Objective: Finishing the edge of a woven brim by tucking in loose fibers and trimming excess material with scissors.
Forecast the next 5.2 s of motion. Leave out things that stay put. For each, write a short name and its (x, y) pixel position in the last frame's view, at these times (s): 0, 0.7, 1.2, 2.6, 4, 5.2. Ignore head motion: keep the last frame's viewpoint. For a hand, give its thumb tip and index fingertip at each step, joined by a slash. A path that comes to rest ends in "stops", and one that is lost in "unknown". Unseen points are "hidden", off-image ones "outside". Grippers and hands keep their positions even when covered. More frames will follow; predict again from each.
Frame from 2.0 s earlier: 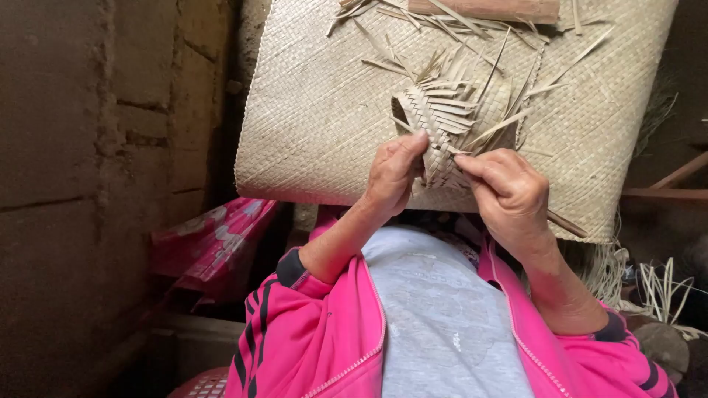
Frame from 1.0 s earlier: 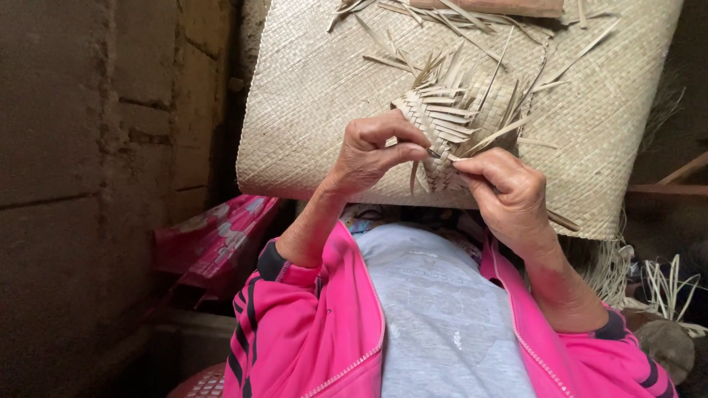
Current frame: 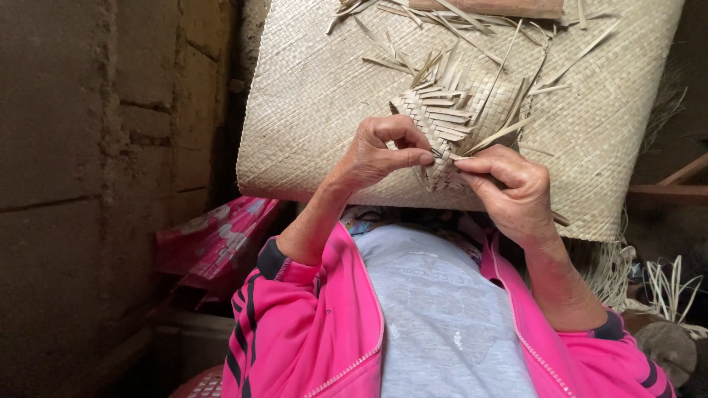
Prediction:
wooden-handled weaving needle: (558, 218) (555, 227) (562, 241) (581, 226) (571, 229) (567, 232)
left hand: (435, 161)/(432, 150) (431, 147)/(426, 125) (440, 147)/(433, 147) (430, 138)/(440, 145) (442, 143)/(449, 156) (439, 158)/(436, 155)
right hand: (461, 171)/(457, 166) (468, 171)/(451, 155) (482, 180)/(452, 155) (487, 177)/(462, 160) (476, 176)/(462, 168) (468, 173)/(462, 166)

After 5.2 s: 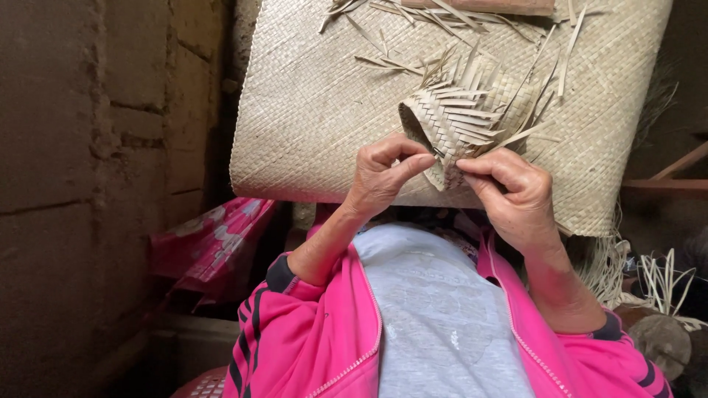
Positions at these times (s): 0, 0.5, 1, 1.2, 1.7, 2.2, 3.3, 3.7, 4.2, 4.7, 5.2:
small woven palm-leaf basket: (467, 119) (465, 122) (467, 121) (464, 118) (455, 118) (461, 116) (458, 107) (457, 112) (458, 112) (463, 106) (468, 111)
wooden-handled weaving needle: (562, 229) (563, 226) (560, 219) (561, 225) (553, 236) (563, 247) (573, 227) (577, 220) (575, 220) (564, 212) (561, 210)
left hand: (433, 157)/(431, 154) (434, 159)/(429, 149) (439, 157)/(428, 139) (434, 159)/(426, 136) (432, 162)/(428, 160) (432, 145)/(431, 146) (431, 134)/(424, 140) (412, 123)/(416, 143) (423, 128)/(421, 142) (427, 128)/(430, 148) (436, 156)/(440, 149)
right hand: (463, 171)/(457, 164) (461, 174)/(453, 166) (458, 174)/(450, 167) (467, 175)/(449, 160) (465, 175)/(442, 154) (485, 192)/(453, 167) (476, 155)/(457, 124) (482, 171)/(457, 159) (486, 177)/(454, 164) (469, 159)/(456, 151) (466, 164)/(454, 158)

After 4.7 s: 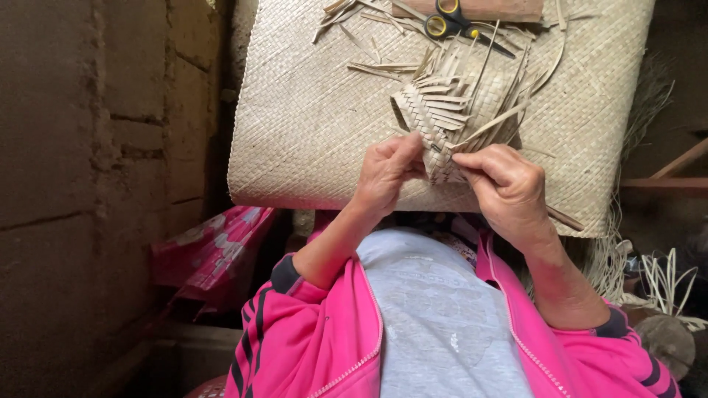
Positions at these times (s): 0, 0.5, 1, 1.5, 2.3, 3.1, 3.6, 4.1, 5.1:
small woven palm-leaf basket: (456, 113) (460, 118) (454, 118) (452, 118) (452, 116) (448, 108) (463, 119) (493, 155) (467, 133)
wooden-handled weaving needle: (558, 216) (555, 213) (551, 213) (555, 212) (551, 208) (548, 225) (572, 248) hidden hidden
left hand: (421, 134)/(425, 154) (430, 163)/(433, 155) (432, 154)/(427, 147) (428, 160)/(424, 153) (433, 165)/(431, 144) (442, 155)/(433, 157) (440, 149)/(437, 161) (469, 177)/(470, 184) (440, 156)/(442, 171)
right hand: (462, 164)/(450, 157) (460, 169)/(448, 164) (458, 168)/(446, 162) (456, 169)/(451, 164) (453, 171)/(448, 164) (465, 171)/(442, 149) (494, 192)/(462, 171) (497, 191)/(511, 171) (507, 162)/(522, 139)

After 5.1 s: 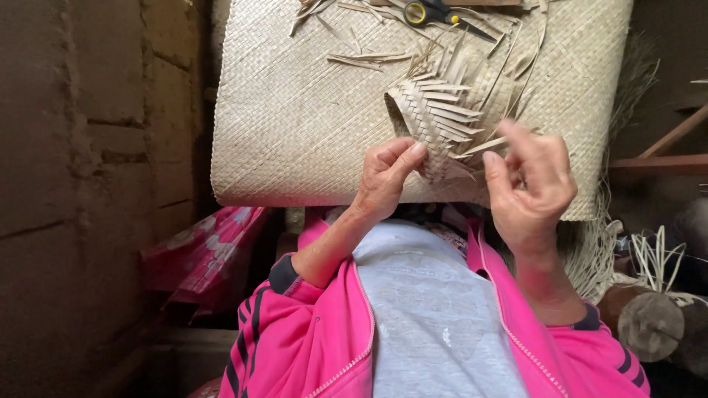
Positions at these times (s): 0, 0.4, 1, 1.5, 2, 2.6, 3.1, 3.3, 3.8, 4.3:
small woven palm-leaf basket: (448, 122) (453, 122) (474, 121) (469, 122) (460, 119) (466, 122) (461, 122) (461, 120) (473, 128) (488, 121)
wooden-handled weaving needle: hidden (557, 177) (586, 195) (507, 169) (491, 176) (573, 179) (521, 176) (489, 164) hidden hidden
black and yellow scissors: (447, 17) (447, 17) (447, 17) (447, 17) (447, 17) (447, 17) (447, 17) (447, 17) (447, 17) (452, 1)
left hand: (422, 146)/(426, 161) (436, 149)/(439, 168) (476, 159)/(469, 172) (461, 153)/(459, 166) (450, 145)/(450, 161) (460, 155)/(456, 167) (455, 148)/(454, 163) (451, 146)/(454, 162) (409, 110)/(420, 120) outside
right hand: (489, 149)/(502, 125) (462, 158)/(447, 151) (502, 165)/(498, 177) (487, 155)/(490, 158) (474, 144)/(466, 147) (486, 156)/(486, 164) (486, 158)/(485, 154) (470, 158)/(471, 146) (492, 149)/(490, 149) (506, 150)/(507, 161)

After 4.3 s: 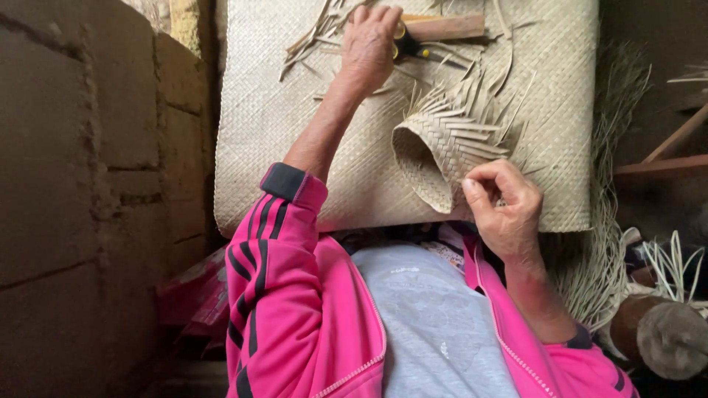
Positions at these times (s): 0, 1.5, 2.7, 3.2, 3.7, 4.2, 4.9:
small woven palm-leaf basket: (449, 153) (438, 161) (437, 158) (452, 156) (461, 152) (415, 166) (292, 189)
wooden-handled weaving needle: hidden (495, 195) (495, 198) (515, 195) (530, 189) (555, 190) (506, 157)
black and yellow scissors: (418, 51) (417, 246) (421, 224) (362, 118) (384, 107) stops
left hand: (384, 38)/(399, 25) (401, 287)/(432, 277) (406, 249)/(429, 244) (362, 149)/(350, 130) (365, 135)/(370, 136) (402, 161)/(403, 144) (378, 161)/(382, 144)
right hand: (468, 177)/(470, 187) (451, 173)/(450, 175) (453, 181)/(452, 185) (485, 169)/(483, 173) (503, 163)/(507, 163) (517, 166)/(517, 165) (423, 174)/(431, 168)

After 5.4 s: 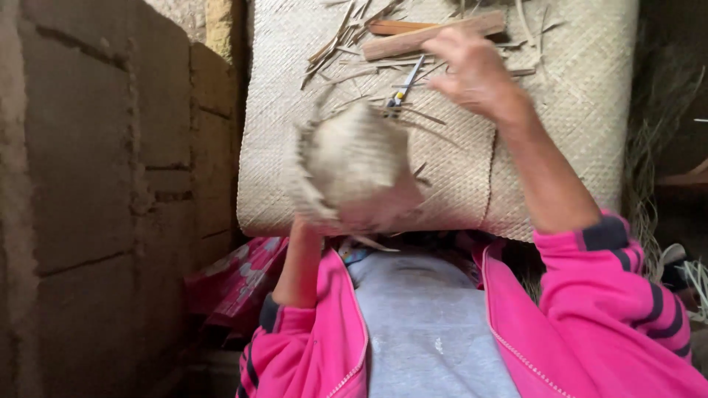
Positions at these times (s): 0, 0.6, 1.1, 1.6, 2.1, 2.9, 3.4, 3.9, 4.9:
small woven palm-leaf basket: (354, 168) (440, 188) (462, 172) (453, 164) (458, 165) (453, 161) (439, 167) (439, 172) (440, 150)
wooden-handled weaving needle: (491, 138) (436, 108) stops
left hand: (375, 154)/(381, 135) (367, 163)/(381, 165) (423, 200)/(429, 196) (438, 197)/(433, 183) (441, 207)/(436, 207) (445, 199)/(445, 181) (438, 195)/(439, 186) (440, 202)/(433, 190) (442, 191)/(438, 177)
right hand: (429, 83)/(423, 44) (458, 180)/(478, 140) (521, 163)/(520, 131) (494, 154)/(498, 131) (619, 228)/(664, 213) (448, 203)/(447, 200) (446, 203)/(456, 194) (456, 190)/(453, 188) (451, 194)/(447, 187)

